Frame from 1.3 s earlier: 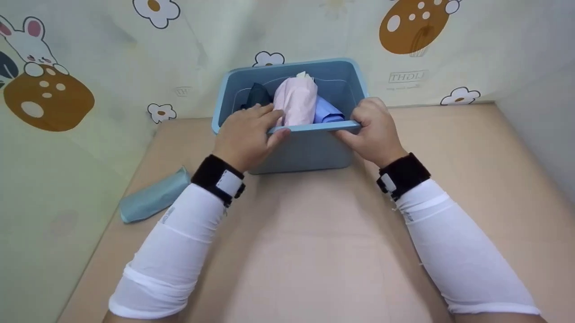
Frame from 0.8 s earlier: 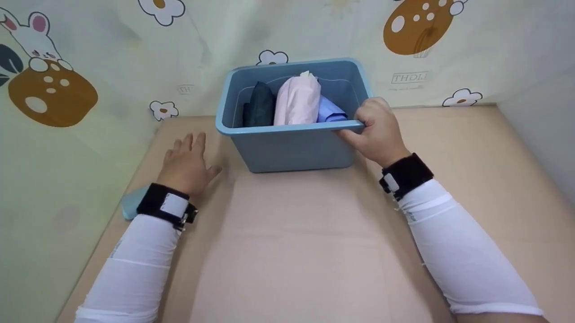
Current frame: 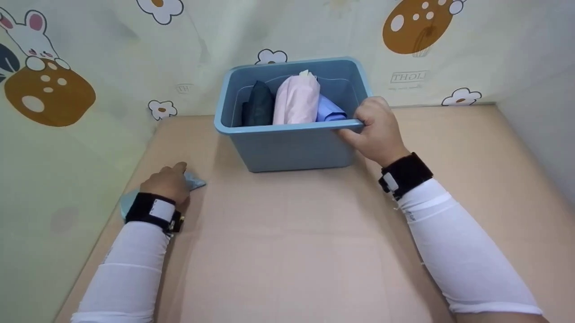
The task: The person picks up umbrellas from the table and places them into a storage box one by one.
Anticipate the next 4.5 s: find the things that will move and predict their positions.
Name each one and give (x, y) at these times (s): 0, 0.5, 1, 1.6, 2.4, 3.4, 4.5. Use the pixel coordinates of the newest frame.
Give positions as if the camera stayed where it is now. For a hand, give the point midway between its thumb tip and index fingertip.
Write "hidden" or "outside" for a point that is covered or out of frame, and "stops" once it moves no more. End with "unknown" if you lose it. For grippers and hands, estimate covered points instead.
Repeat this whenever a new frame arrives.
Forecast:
light teal folded umbrella: (162, 191) (157, 188) (175, 159) (165, 122) (248, 94) (272, 108) (255, 108)
left hand: (179, 178) (179, 179) (174, 164) (165, 118) (245, 94) (267, 111) (260, 112)

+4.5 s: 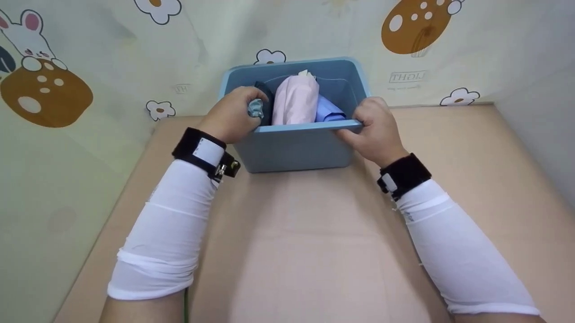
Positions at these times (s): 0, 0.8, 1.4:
light teal folded umbrella: (254, 109) (244, 99) (244, 99)
left hand: (259, 112) (266, 117) (269, 120)

